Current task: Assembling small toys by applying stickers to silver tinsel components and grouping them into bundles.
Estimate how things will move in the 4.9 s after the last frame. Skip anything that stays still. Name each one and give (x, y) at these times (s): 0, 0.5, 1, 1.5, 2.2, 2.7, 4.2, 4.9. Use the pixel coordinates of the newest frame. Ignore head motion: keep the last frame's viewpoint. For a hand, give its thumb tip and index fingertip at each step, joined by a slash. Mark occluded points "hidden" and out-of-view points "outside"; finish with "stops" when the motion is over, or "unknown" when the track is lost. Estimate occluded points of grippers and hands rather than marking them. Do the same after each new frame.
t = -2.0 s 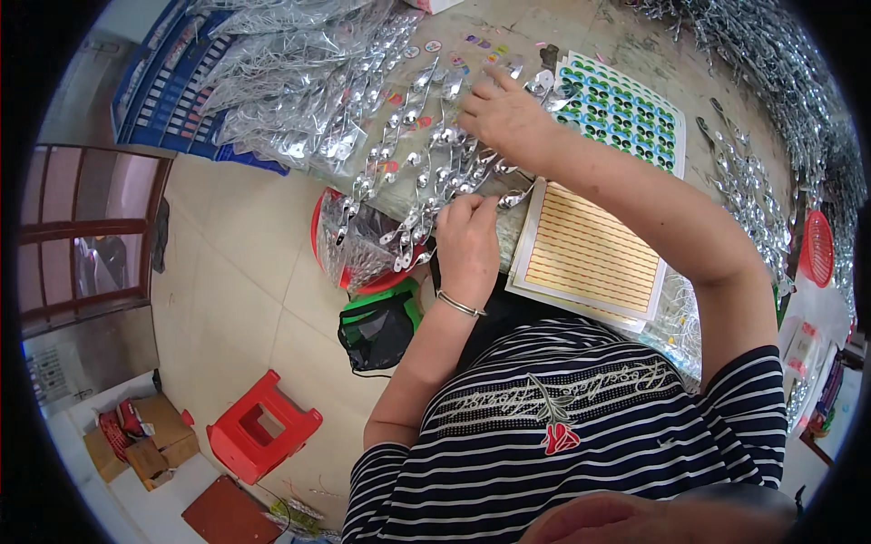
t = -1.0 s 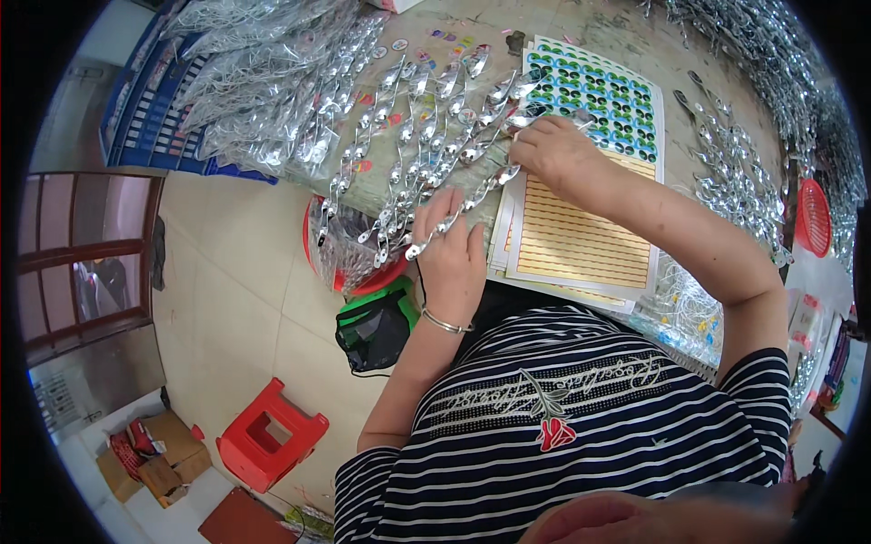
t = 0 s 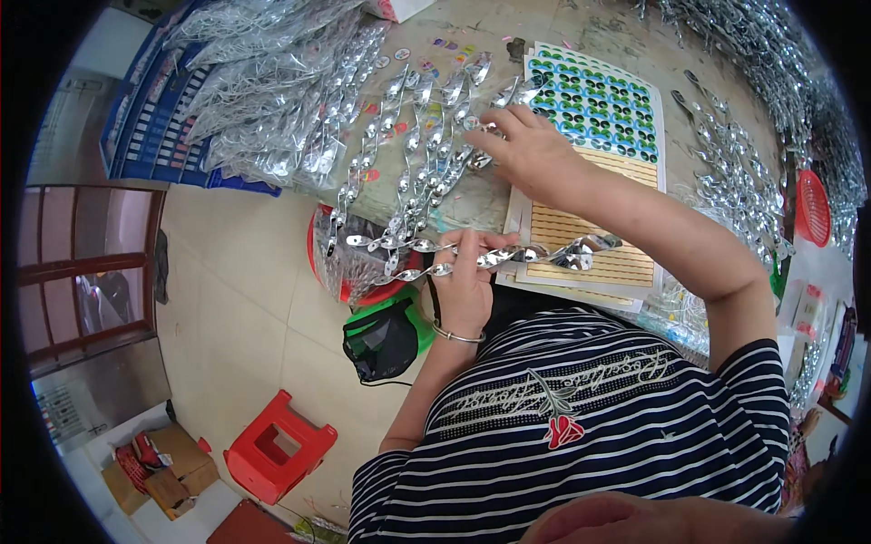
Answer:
bunch of twisted silver strips: (490, 256) (488, 253) (488, 239) (486, 228) (487, 235) (483, 233) (489, 237) (500, 232)
left hand: (467, 233)/(477, 235) (464, 228)/(479, 223) (463, 224)/(479, 205) (461, 221)/(469, 197) (474, 216)/(476, 205) (478, 216)/(480, 205) (489, 218)/(487, 206) (484, 221)/(483, 208)
right hand: (493, 169)/(479, 141) (499, 156)/(481, 138) (534, 188)/(522, 178) (524, 234)/(509, 195) (491, 161)/(468, 135) (501, 163)/(480, 153) (465, 125)/(421, 118) (486, 162)/(430, 146)

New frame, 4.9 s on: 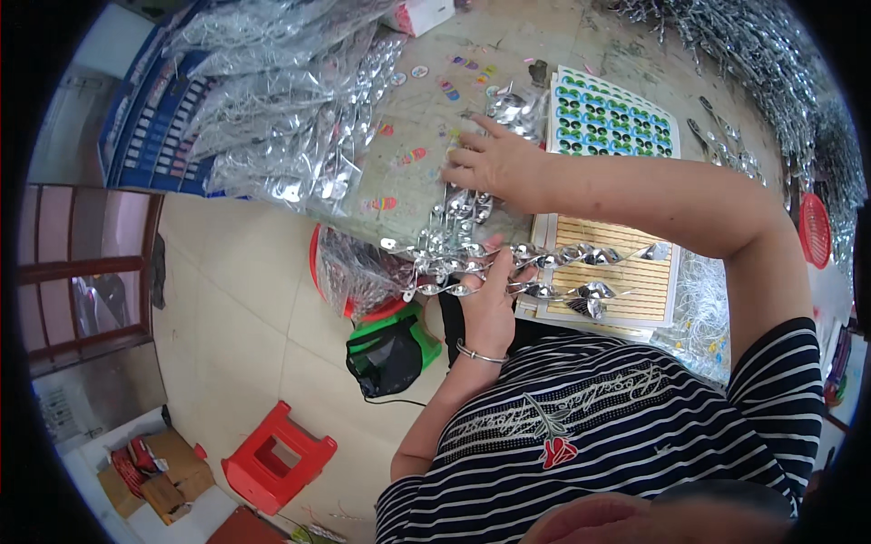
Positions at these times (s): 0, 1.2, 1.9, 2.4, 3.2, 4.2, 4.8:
bunch of twisted silver strips: (517, 265) (543, 240) (602, 274) (607, 263) (640, 267) (616, 265) (622, 284)
clear plastic bag with red strip: hidden hidden hidden hidden (799, 364) (779, 323) (788, 318)
left hand: (503, 255)/(501, 241) (486, 231)/(496, 209) (596, 246)/(608, 233) (616, 230)/(619, 204) (655, 251)/(636, 183) (636, 230)/(622, 194) (628, 239)/(631, 233)
right hand: (503, 192)/(447, 174) (558, 245)/(544, 218) (604, 310)/(586, 293) (604, 289)/(583, 278) (666, 301)/(620, 297) (762, 339)/(768, 344) (818, 338)/(818, 338)

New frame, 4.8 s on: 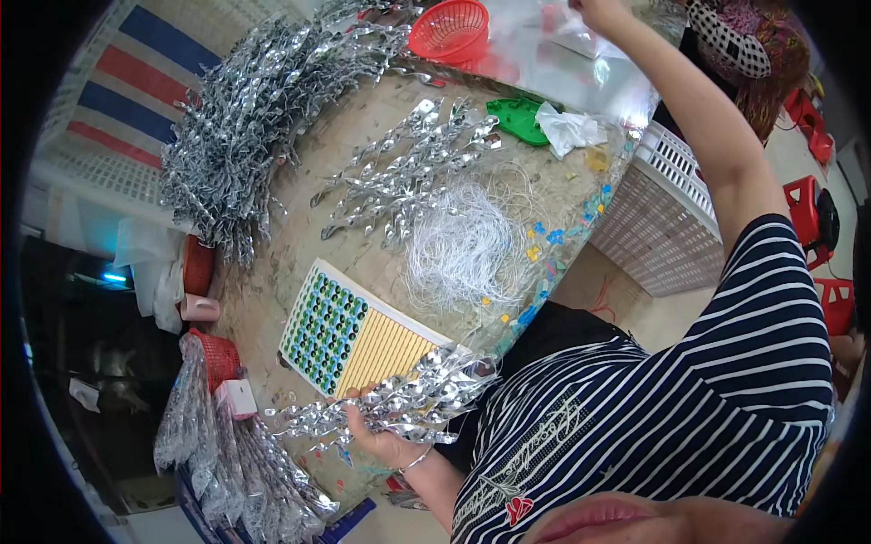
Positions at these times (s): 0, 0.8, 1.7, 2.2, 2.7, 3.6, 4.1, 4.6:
bunch of twisted silver strips: (392, 405) (393, 438) (390, 469) (385, 464) (378, 421) (397, 370) (412, 342) (475, 282)
clear plastic bag with red strip: (558, 61) (333, 372) (357, 360) (358, 375) (358, 375) (358, 375) (358, 375) (384, 347)
left hand: (344, 411)/(352, 393) (358, 448)/(362, 430) (363, 477)/(355, 463) (356, 477)/(342, 463) (362, 411)/(355, 396) (371, 371)/(373, 349) (379, 384)/(370, 358) (428, 372)/(411, 368)
right hand: (572, 12)/(574, 11) (237, 286)/(248, 268) (242, 333)/(238, 318) (247, 394)/(240, 377) (412, 459)/(356, 399) (426, 398)/(392, 350) (426, 380)/(397, 317) (504, 325)/(476, 263)

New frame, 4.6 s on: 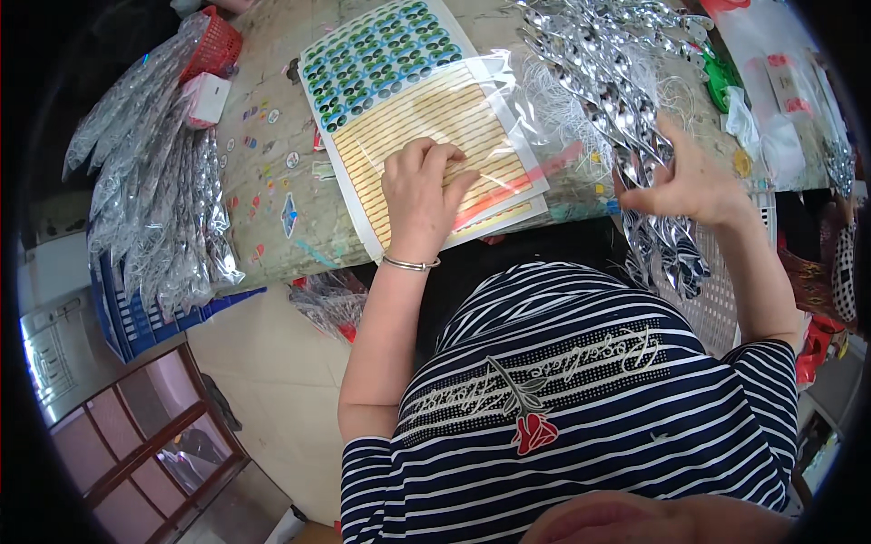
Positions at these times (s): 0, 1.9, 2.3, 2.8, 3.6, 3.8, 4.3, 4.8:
bunch of twisted silver strips: (630, 136) (582, 208) (593, 200) (592, 194) (594, 170) (575, 154) (484, 100) (379, 85)
clear plastic bag with red strip: (442, 116) (458, 94) (460, 86) (473, 88) (478, 89) (480, 77) (427, 52) (350, 77)
left hand: (471, 177)/(457, 160) (463, 113)/(467, 88) (473, 118)/(475, 94) (490, 116)/(490, 95) (483, 129)/(498, 97) (499, 135)/(524, 104) (518, 135)/(536, 104) (393, 130)/(388, 98)
right hand: (633, 199)/(633, 123) (606, 256)/(589, 189) (609, 249)/(598, 183) (611, 247)/(598, 179) (593, 222)/(569, 159) (567, 180)/(563, 135) (458, 118)/(464, 103) (336, 100)/(356, 74)

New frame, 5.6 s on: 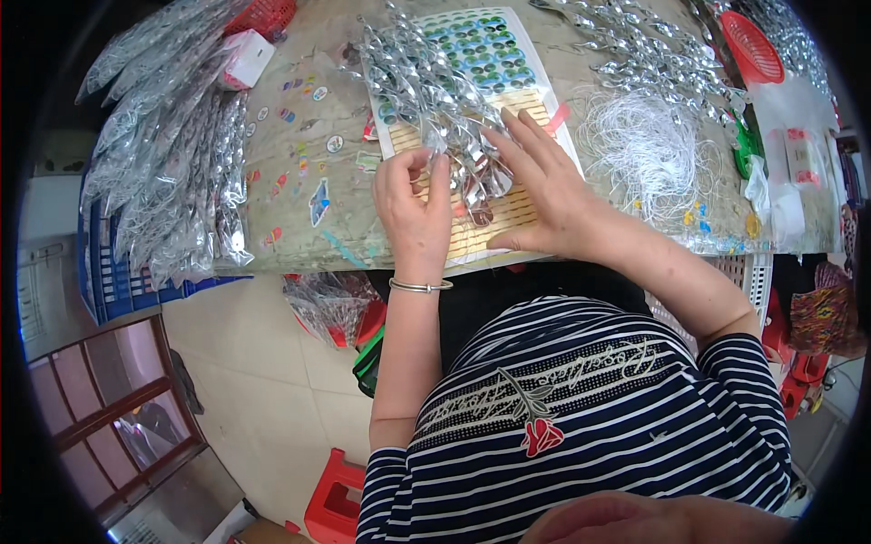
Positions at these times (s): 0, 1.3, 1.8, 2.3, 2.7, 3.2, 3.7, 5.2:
bunch of twisted silver strips: (435, 102) (412, 71) (410, 72) (409, 70) (413, 72) (420, 73) (420, 70) (424, 82)
clear plastic bag with red strip: (442, 116) (428, 91) (425, 92) (423, 92) (426, 91) (432, 89) (428, 89) (435, 100)
left hand: (437, 167)/(418, 151) (439, 177)/(429, 168) (440, 172)/(434, 167) (428, 178)/(423, 170) stops
right hand: (499, 234)/(490, 130) (492, 138)/(476, 100) (495, 140)/(480, 113) (479, 118)/(461, 94) (487, 115)/(485, 103) (436, 145)/(423, 119) (412, 130)/(415, 112) (515, 152)/(501, 132)

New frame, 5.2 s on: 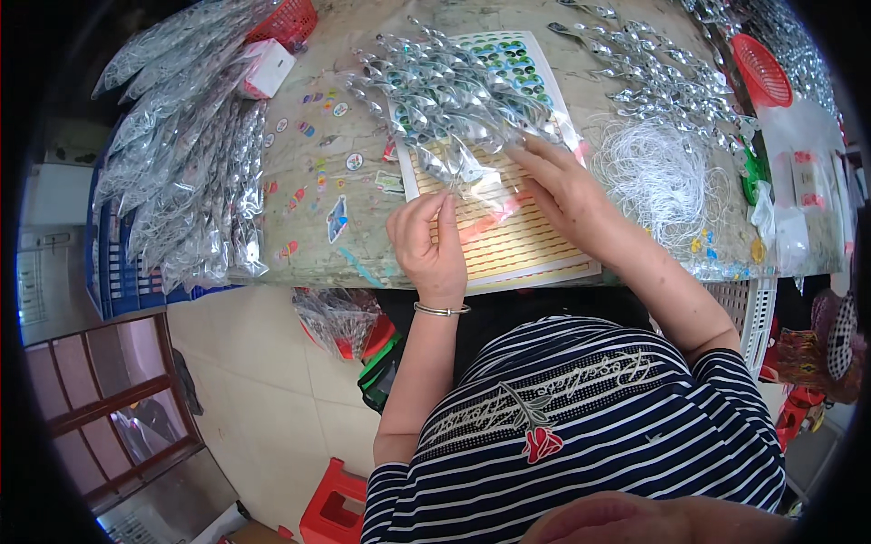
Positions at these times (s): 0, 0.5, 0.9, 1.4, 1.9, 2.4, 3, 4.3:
bunch of twisted silver strips: (446, 106) (451, 97) (466, 99) (436, 103) (434, 93) (432, 89) (444, 90) (441, 75)
clear plastic bag with red strip: (456, 125) (461, 118) (471, 116) (454, 126) (453, 115) (456, 116) (464, 117) (460, 103)
left hand: (450, 205)/(444, 194) (451, 204)/(446, 196) (460, 206)/(444, 193) (554, 186)/(537, 148) (543, 179)/(538, 147) (502, 162)/(510, 145) (501, 193)/(482, 139) (495, 164)/(491, 120)
right hand: (532, 179)/(520, 160) (512, 178)/(496, 161) (583, 140)/(583, 114) (567, 155)/(566, 150) (567, 150)/(565, 149) (572, 171)/(566, 160) (560, 173)/(560, 116) (546, 130)/(536, 90)

